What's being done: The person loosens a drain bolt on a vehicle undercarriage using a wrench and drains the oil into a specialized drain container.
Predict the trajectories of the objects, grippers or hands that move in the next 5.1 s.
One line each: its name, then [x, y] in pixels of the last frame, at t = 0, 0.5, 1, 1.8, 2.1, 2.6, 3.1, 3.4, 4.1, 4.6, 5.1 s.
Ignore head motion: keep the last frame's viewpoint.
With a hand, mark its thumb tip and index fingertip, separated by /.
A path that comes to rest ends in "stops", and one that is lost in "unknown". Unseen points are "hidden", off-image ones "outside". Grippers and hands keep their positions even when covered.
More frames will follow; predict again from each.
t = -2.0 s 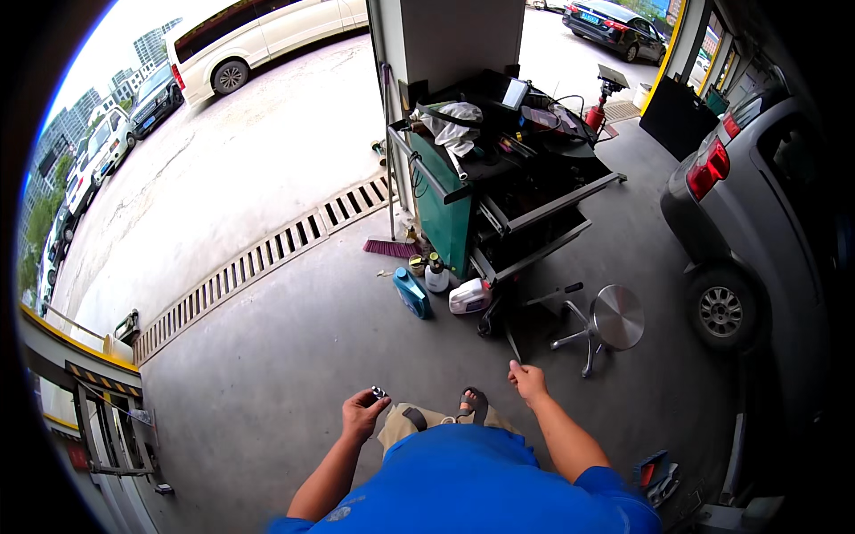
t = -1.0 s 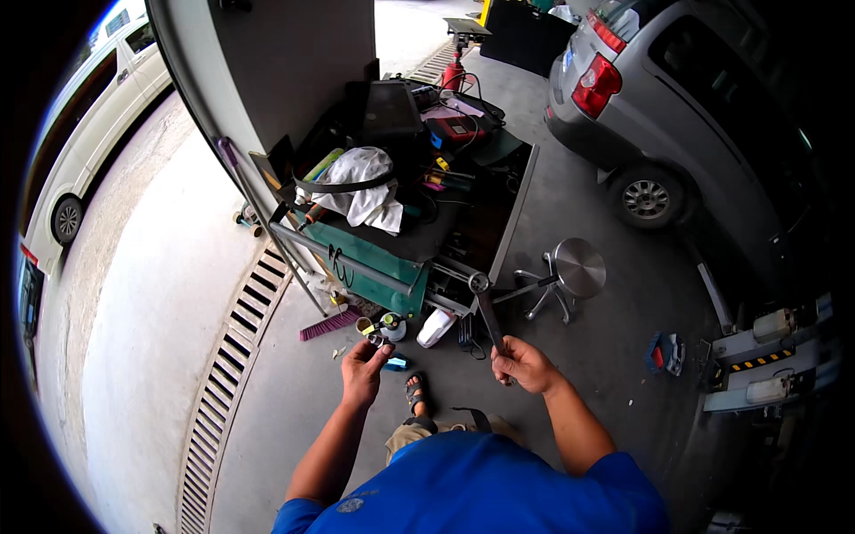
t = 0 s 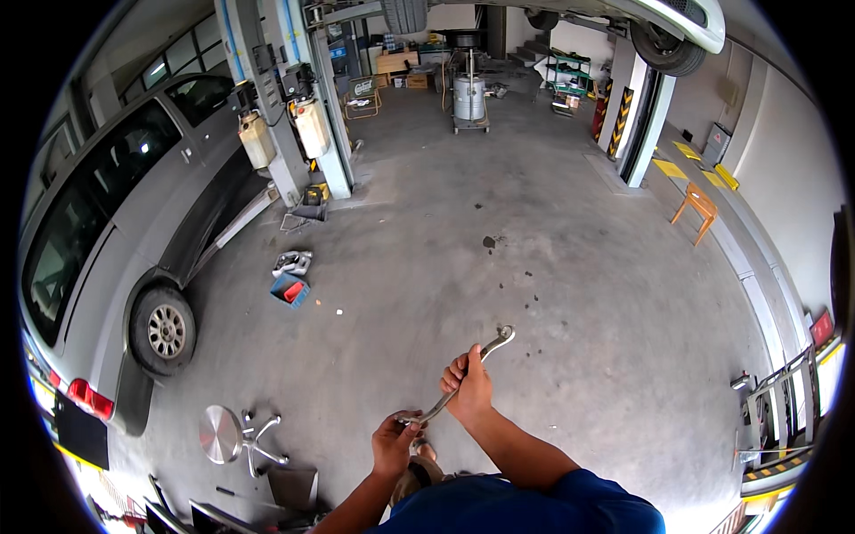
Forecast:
silver offset ring wrench: [462, 375] [401, 217] [365, 141] [305, 127] [282, 123] [263, 104] [268, 67] [274, 55] [284, 71] stops
small metal drain bolt: [406, 421] [363, 255] [344, 183] hidden hidden hidden hidden hidden hidden hidden hidden
left hand: [413, 423]/[413, 416] [368, 260]/[370, 259] [346, 183]/[349, 183] [312, 139]/[315, 142] [288, 142]/[290, 144] [267, 121]/[268, 124] [271, 69]/[271, 65] [276, 60]/[275, 57] [292, 70]/[289, 71] stops
right hand: [477, 345]/[463, 369] [429, 195]/[418, 214] [377, 133]/[375, 146] [317, 136]/[308, 148] [325, 143]/[322, 150] [308, 131]/[309, 136] [300, 123]/[304, 124] stops

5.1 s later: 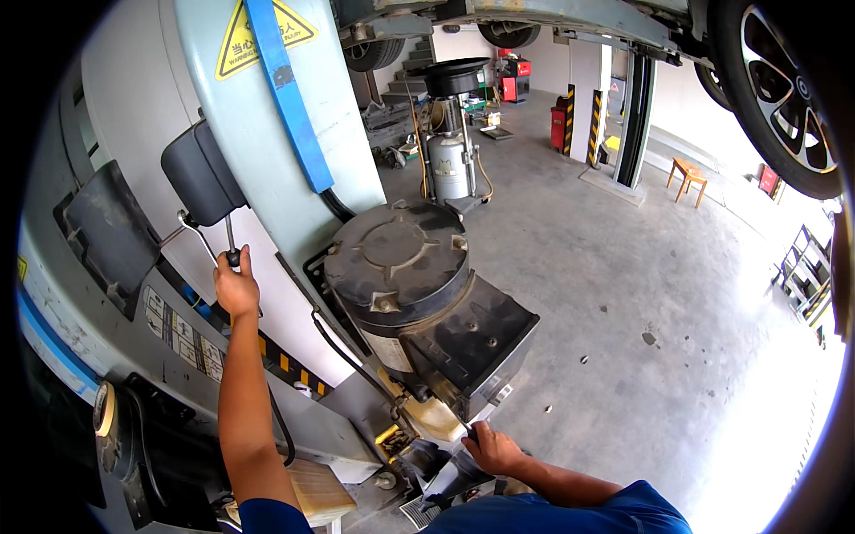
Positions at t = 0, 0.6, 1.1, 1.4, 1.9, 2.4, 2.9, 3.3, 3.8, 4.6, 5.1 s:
silver offset ring wrench: [218, 264] [216, 266] [217, 268] [221, 262] [217, 267] [217, 266] [214, 269] [200, 273] [203, 263] [147, 251] [246, 396]
lift lock release lever with black ball knob: [232, 255] [232, 256] [232, 257] [235, 252] [230, 256] [233, 254] [228, 257] [218, 266] [226, 256] [167, 248] hidden
lift lowering lever with black grip: [466, 426] [466, 428] [465, 428] [466, 420] [463, 420] [464, 422] [460, 424] [451, 423] [444, 418] [442, 420] [421, 424]
left hand: [245, 249]/[230, 256] [244, 249]/[229, 256] [243, 248]/[229, 257] [245, 248]/[231, 256] [242, 250]/[228, 258] [242, 249]/[227, 256] [239, 249]/[224, 256] [231, 249]/[215, 255] [230, 244]/[212, 252] [170, 252]/[157, 238] [257, 397]/[238, 387]
right hand: [466, 442]/[476, 430] [465, 441]/[476, 431] [464, 442]/[474, 432] [464, 440]/[474, 430] [464, 442]/[470, 435] [463, 441]/[474, 433] [461, 443]/[473, 432] [461, 444]/[472, 434] [462, 442]/[473, 436] [455, 449]/[466, 435] [554, 457]/[557, 442]

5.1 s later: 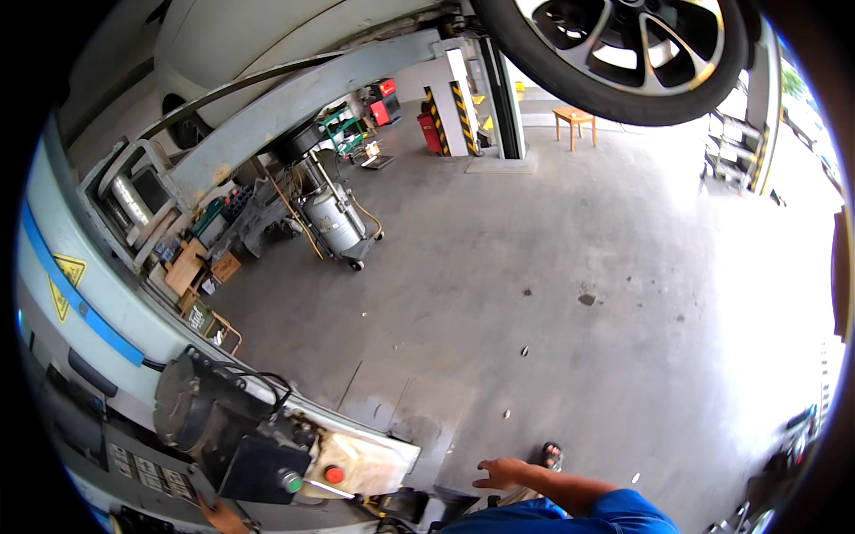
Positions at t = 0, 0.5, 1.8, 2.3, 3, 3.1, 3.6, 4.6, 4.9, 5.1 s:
silver offset ring wrench: [207, 499] hidden [404, 280] [372, 241] [304, 262] [291, 263] [262, 268] [229, 221] [235, 208] [241, 199]
small metal drain bolt: hidden hidden hidden hidden hidden [285, 276] [260, 260] [229, 239] hidden hidden
left hand: [214, 498]/[199, 494] [438, 495]/[435, 492] [408, 289]/[410, 289] [367, 257]/[372, 257] [288, 278]/[292, 280] [280, 278]/[283, 279] [257, 280]/[258, 283] [227, 239]/[229, 240] [230, 223]/[233, 224] [236, 210]/[237, 211]
right hand: [474, 487]/[481, 467] [560, 442]/[551, 442] [404, 285]/[403, 293] [371, 239]/[370, 245] [304, 258]/[307, 260] [293, 259]/[296, 261] [260, 265]/[263, 265] [229, 219]/[229, 223] [236, 205]/[235, 209] [243, 195]/[241, 199]

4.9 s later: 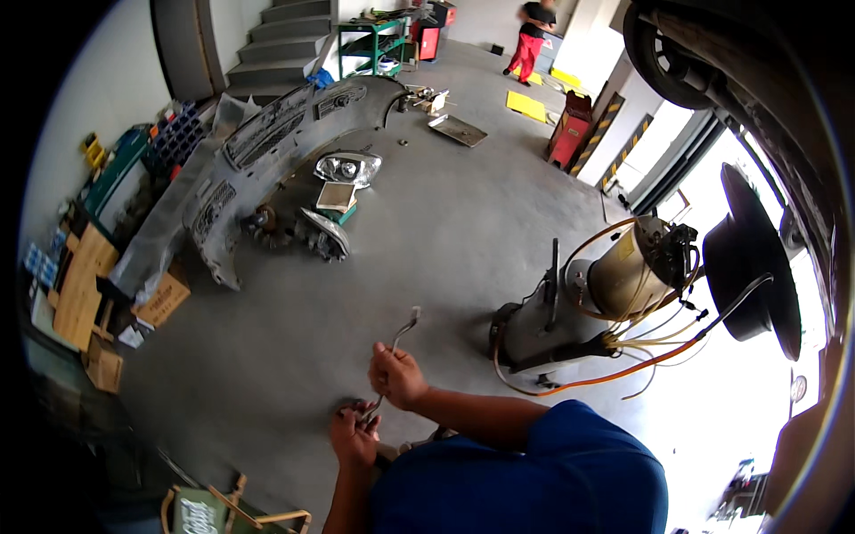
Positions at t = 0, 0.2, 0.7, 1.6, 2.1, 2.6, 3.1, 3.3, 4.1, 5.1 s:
silver offset ring wrench: [389, 364] [395, 302] [478, 210] [546, 195] [570, 189] [549, 170] [518, 161] [503, 165] [486, 201] [533, 175]
small metal drain bolt: hidden hidden hidden [548, 177] [578, 163] [552, 143] [523, 135] [510, 139] [498, 174] [547, 159]
wheeled oil drain tank with black funnel: [597, 294] [597, 294] [597, 294] [597, 294] [607, 308] [597, 329] [599, 320] [602, 323] [603, 319] [611, 305]
left hand: [347, 410]/[352, 406] [339, 336]/[344, 335] [420, 216]/[424, 218] [550, 173]/[553, 180] [576, 162]/[580, 166] [552, 143]/[554, 148] [522, 134]/[525, 139] [507, 138]/[510, 142] [497, 174]/[499, 178] [545, 157]/[548, 163]
right hand: [381, 345]/[385, 369] [398, 279]/[393, 304] [491, 199]/[476, 213] [547, 203]/[551, 207] [567, 237]/[570, 243] [543, 273]/[552, 278] [549, 278]/[555, 284] [551, 283]/[554, 290] [560, 289]/[560, 292] [535, 194]/[529, 194]

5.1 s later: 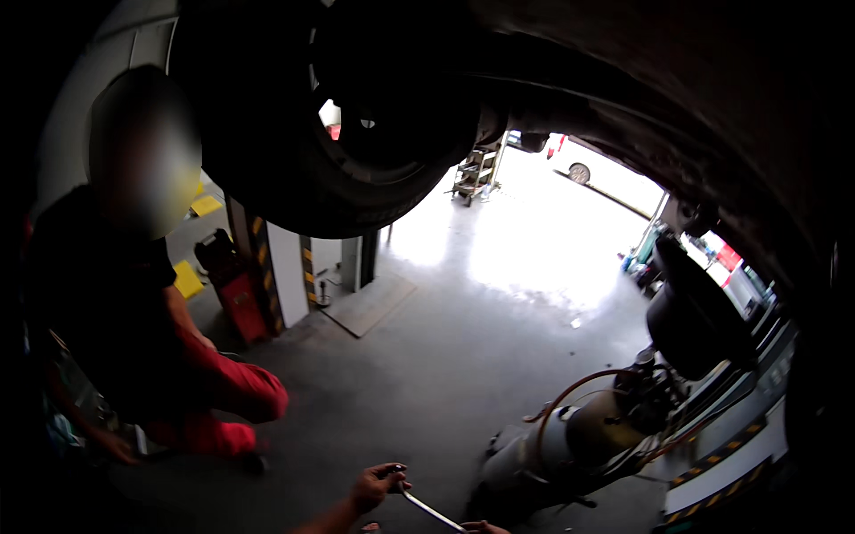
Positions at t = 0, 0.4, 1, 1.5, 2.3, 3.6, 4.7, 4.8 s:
silver offset ring wrench: [436, 514] [442, 502] [398, 477] hidden hidden outside outside outside
small metal drain bolt: [398, 470] [401, 464] hidden hidden hidden hidden outside outside
left hand: [398, 475]/[404, 472] [405, 468]/[406, 464] [397, 459]/[400, 458] [423, 472]/[426, 472] [454, 486]/[455, 484] outside outside outside
right hand: [483, 525]/[466, 527] [476, 519]/[472, 521] [433, 520]/[436, 520] [454, 523]/[456, 524] [494, 521]/[494, 522] outside outside outside

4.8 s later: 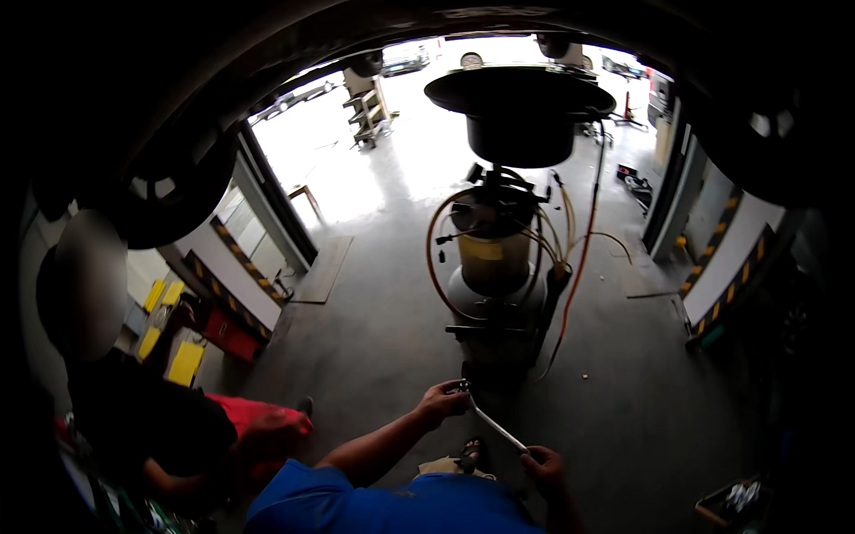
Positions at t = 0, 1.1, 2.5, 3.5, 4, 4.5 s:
silver offset ring wrench: [502, 431] [477, 463] [313, 361] [326, 292] [330, 297] [324, 333]
small metal drain bolt: [462, 386] [429, 432] [283, 353] [302, 289] [308, 290] [310, 315]
left hand: [468, 393]/[469, 385] [436, 436]/[437, 434] [287, 355]/[289, 355] [305, 290]/[306, 292] [311, 291]/[312, 293] [311, 318]/[313, 319]
right hand: [524, 457]/[521, 454] [507, 477]/[502, 476] [329, 357]/[330, 362] [343, 282]/[341, 290] [347, 292]/[346, 299] [336, 337]/[336, 342]

